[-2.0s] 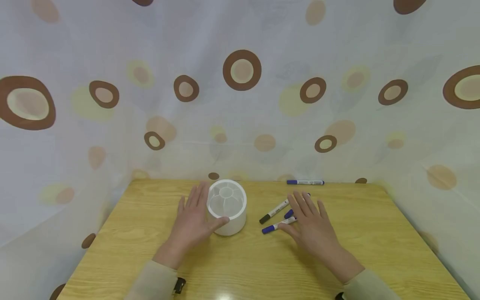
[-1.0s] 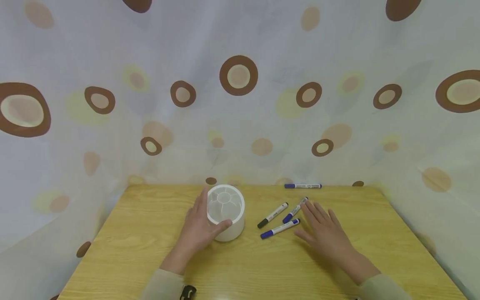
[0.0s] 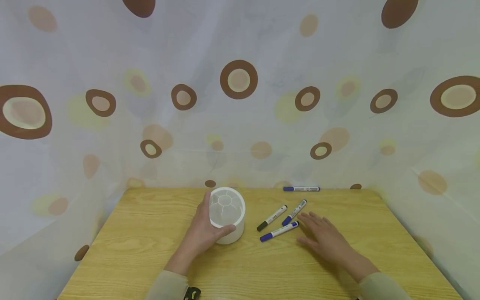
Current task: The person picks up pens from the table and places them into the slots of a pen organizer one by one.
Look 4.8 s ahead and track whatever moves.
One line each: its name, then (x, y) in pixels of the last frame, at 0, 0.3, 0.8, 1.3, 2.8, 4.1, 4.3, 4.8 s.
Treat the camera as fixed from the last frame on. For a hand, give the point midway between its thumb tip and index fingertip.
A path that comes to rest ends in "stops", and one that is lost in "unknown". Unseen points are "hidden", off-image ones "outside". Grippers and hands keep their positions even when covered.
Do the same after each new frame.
blue-capped marker: (279, 231) (279, 231) (279, 231) (279, 233) (276, 215) (253, 180) (248, 179) (238, 182)
right hand: (300, 223) (299, 223) (298, 224) (297, 226) (295, 203) (271, 170) (264, 170) (253, 171)

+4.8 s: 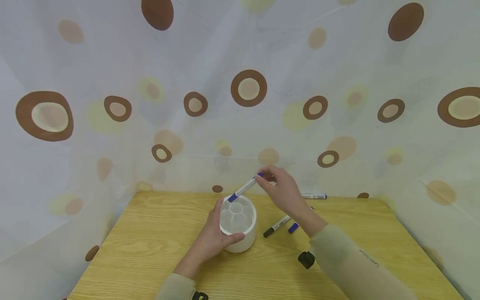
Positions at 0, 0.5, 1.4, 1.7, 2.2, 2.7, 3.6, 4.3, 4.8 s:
blue-capped marker: (246, 187) (243, 191) (231, 199) stops
right hand: (261, 176) (255, 180) (263, 181) (276, 185) (285, 195) (292, 202) (293, 210) stops

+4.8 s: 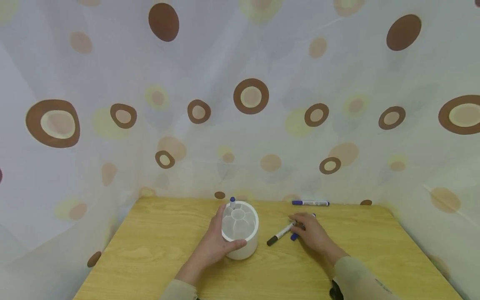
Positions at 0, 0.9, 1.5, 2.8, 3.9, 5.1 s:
black-capped marker: (282, 232) (279, 232) (278, 224) (277, 206) (270, 204) (257, 211)
right hand: (293, 219) (292, 223) (292, 223) (297, 203) (290, 195) (267, 196)

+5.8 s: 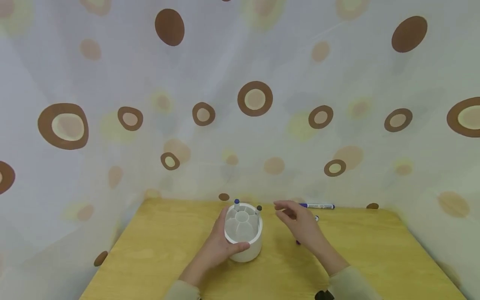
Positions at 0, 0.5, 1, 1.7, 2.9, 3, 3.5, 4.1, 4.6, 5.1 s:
blue-capped marker: (313, 221) (313, 221) (313, 221) (313, 221) (313, 221) (313, 221) (302, 227) (302, 229) (303, 229) (303, 222)
left hand: (246, 221) (245, 220) (243, 218) (243, 221) (239, 212) (239, 212) (240, 212) (240, 212) (240, 213) (237, 210)
right hand: (279, 205) (293, 213) (302, 217) (322, 218) (323, 218) (323, 217) (316, 217) (314, 221) (320, 227) (319, 219)

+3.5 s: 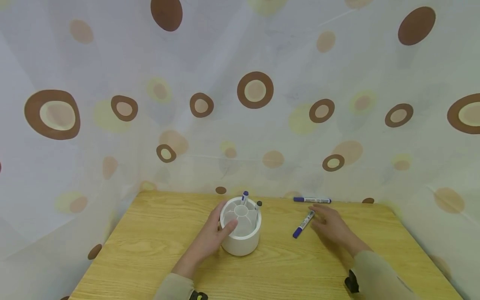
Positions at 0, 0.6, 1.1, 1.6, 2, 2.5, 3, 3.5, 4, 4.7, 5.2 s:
blue-capped marker: (304, 224) (303, 225) (303, 225) (302, 218) (302, 207) (296, 201) (283, 202) (273, 205) (269, 206) (262, 208) (259, 206)
right hand: (313, 212) (311, 216) (317, 222) (316, 214) (316, 203) (311, 195) (299, 194) (287, 197) (277, 197) (267, 199) (276, 199)

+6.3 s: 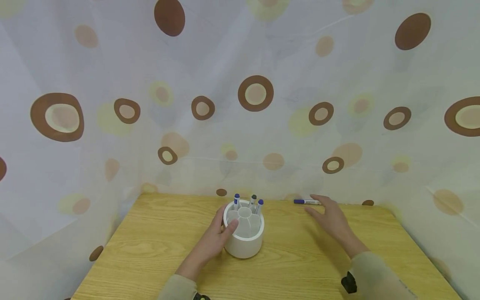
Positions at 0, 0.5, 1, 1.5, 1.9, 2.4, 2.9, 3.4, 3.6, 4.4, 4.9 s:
blue-capped marker: (311, 202) (311, 202) (311, 202) (315, 202) (315, 201) (312, 205) (313, 211) (314, 212) (314, 213) (317, 214) (321, 216)
right hand: (310, 199) (317, 201) (318, 202) (321, 202) (319, 204) (316, 206) (319, 215) (323, 216) (324, 216) (326, 211) (322, 204)

